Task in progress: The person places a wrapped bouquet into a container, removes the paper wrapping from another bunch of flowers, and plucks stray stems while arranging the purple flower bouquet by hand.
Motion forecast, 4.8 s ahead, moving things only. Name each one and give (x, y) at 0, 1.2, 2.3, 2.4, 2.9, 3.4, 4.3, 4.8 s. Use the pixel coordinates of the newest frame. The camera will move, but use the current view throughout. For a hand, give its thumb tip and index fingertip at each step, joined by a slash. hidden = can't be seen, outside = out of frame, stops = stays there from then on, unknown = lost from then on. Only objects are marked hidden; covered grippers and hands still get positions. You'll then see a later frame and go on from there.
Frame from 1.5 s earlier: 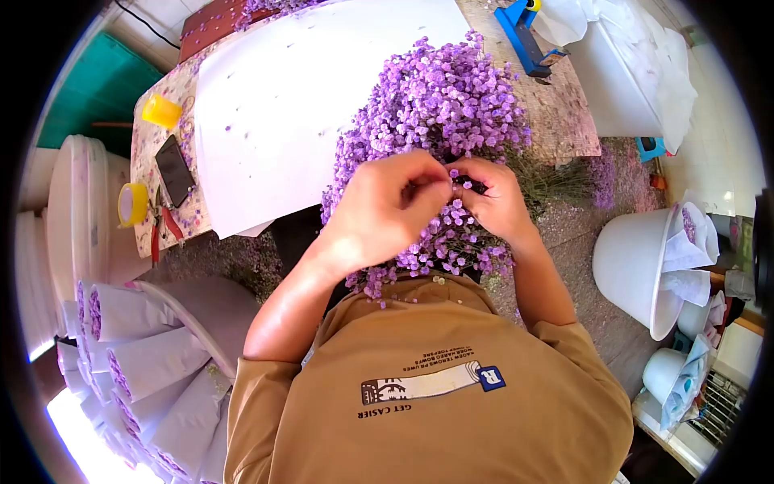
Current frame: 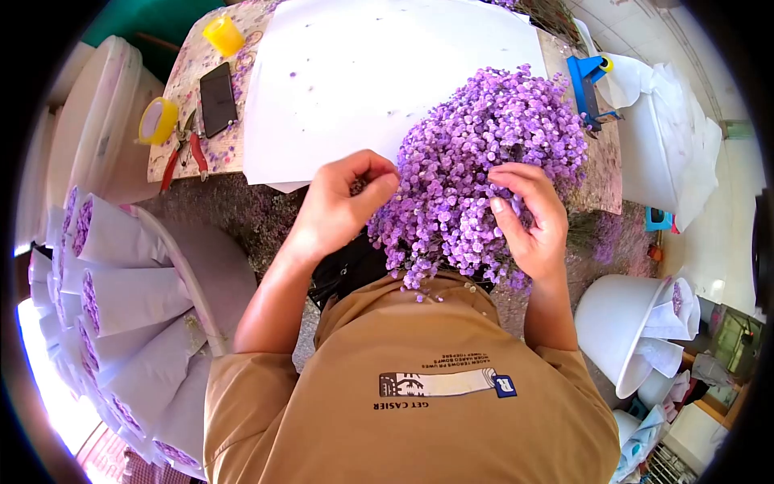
left hand: (392, 177)/(393, 179) (386, 186)/(392, 178) (401, 211)/(399, 200) (404, 213)/(401, 203) (408, 169)/(406, 166) (399, 230)/(398, 219) (370, 238)/(370, 232) (373, 223)/(369, 220)
right hand: (501, 199)/(500, 179) (428, 218)/(426, 202) (428, 214)/(427, 200) (428, 215)/(426, 201) (429, 215)/(429, 200) (434, 212)/(429, 195) (434, 204)/(431, 187) (434, 204)/(433, 186)

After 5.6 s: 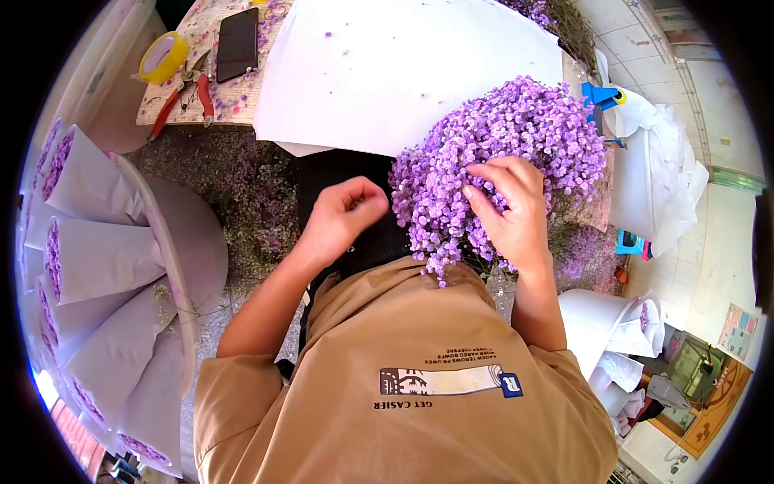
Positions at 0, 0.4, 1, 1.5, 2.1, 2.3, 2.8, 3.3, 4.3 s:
left hand: (384, 198)/(383, 204) (383, 198)/(384, 204) (368, 158)/(373, 175) (413, 147)/(416, 143) (408, 142)/(403, 142) (389, 128)/(385, 135) (445, 139)/(445, 149) (463, 166)/(463, 151) (465, 163)/(459, 155)

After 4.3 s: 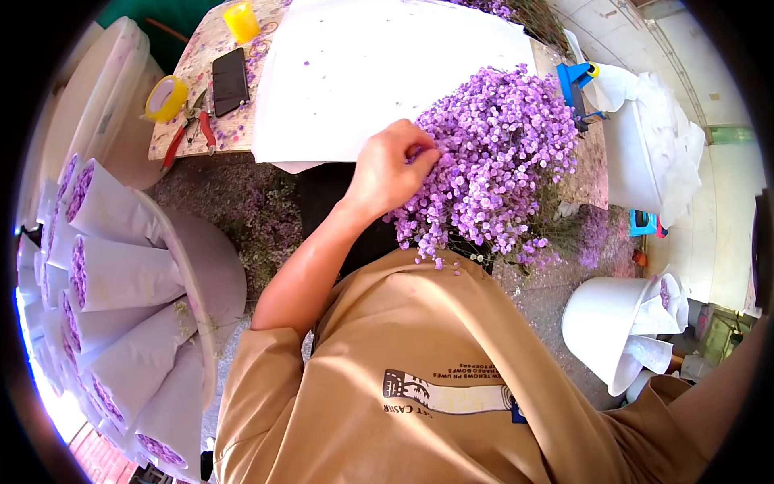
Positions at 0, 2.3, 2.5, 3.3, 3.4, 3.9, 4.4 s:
left hand: (433, 153)/(427, 147) (397, 118)/(399, 124) (401, 134)/(407, 137) (421, 156)/(420, 153) (410, 138)/(411, 134) (428, 132)/(432, 123) (428, 119)/(426, 115)

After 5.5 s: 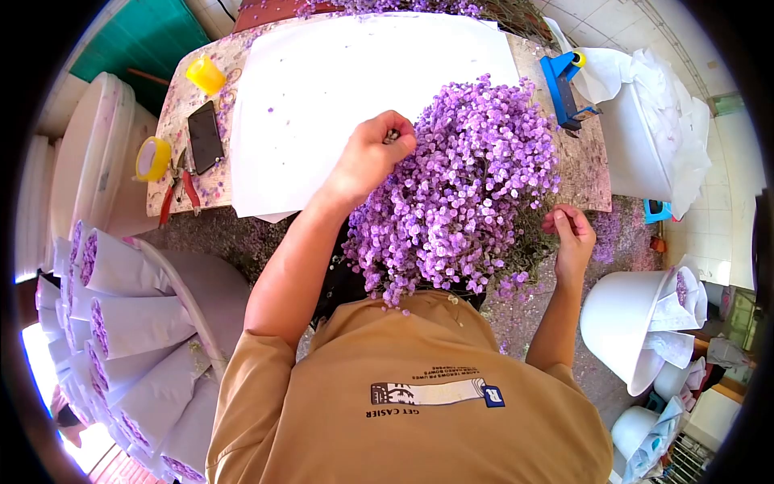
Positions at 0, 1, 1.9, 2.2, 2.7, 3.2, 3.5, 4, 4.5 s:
left hand: (412, 141)/(412, 141) (431, 108)/(432, 117) (453, 92)/(459, 96) (506, 140)/(517, 125) (477, 142)/(475, 144) (461, 145)/(457, 135) (463, 140)/(458, 133) (486, 79)/(480, 83) (460, 108)/(459, 101)

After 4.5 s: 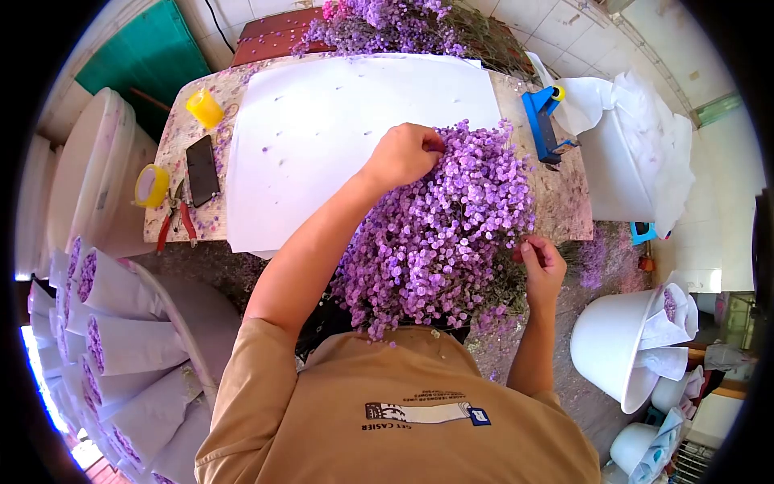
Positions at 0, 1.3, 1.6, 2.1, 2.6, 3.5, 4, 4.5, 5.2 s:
purple flower bouquet: (438, 232) (438, 232) (438, 232) (438, 232) (438, 233) (593, 233) (425, 216) (467, 222) (499, 252)
left hand: (440, 153)/(440, 146) (430, 110)/(432, 121) (432, 131)/(431, 136) (370, 150)/(376, 152) (353, 319)/(349, 291) (515, 198)/(532, 127) (314, 325)/(317, 310) (403, 303)/(395, 243) (363, 233)/(372, 217)
right hand: (527, 243)/(525, 238) (525, 244)/(524, 239) (523, 244)/(522, 239) (547, 243)/(543, 239) (525, 190)/(520, 171) (568, 328)/(610, 281) (548, 173)/(549, 163) (540, 234)/(544, 181) (575, 214)/(578, 191)

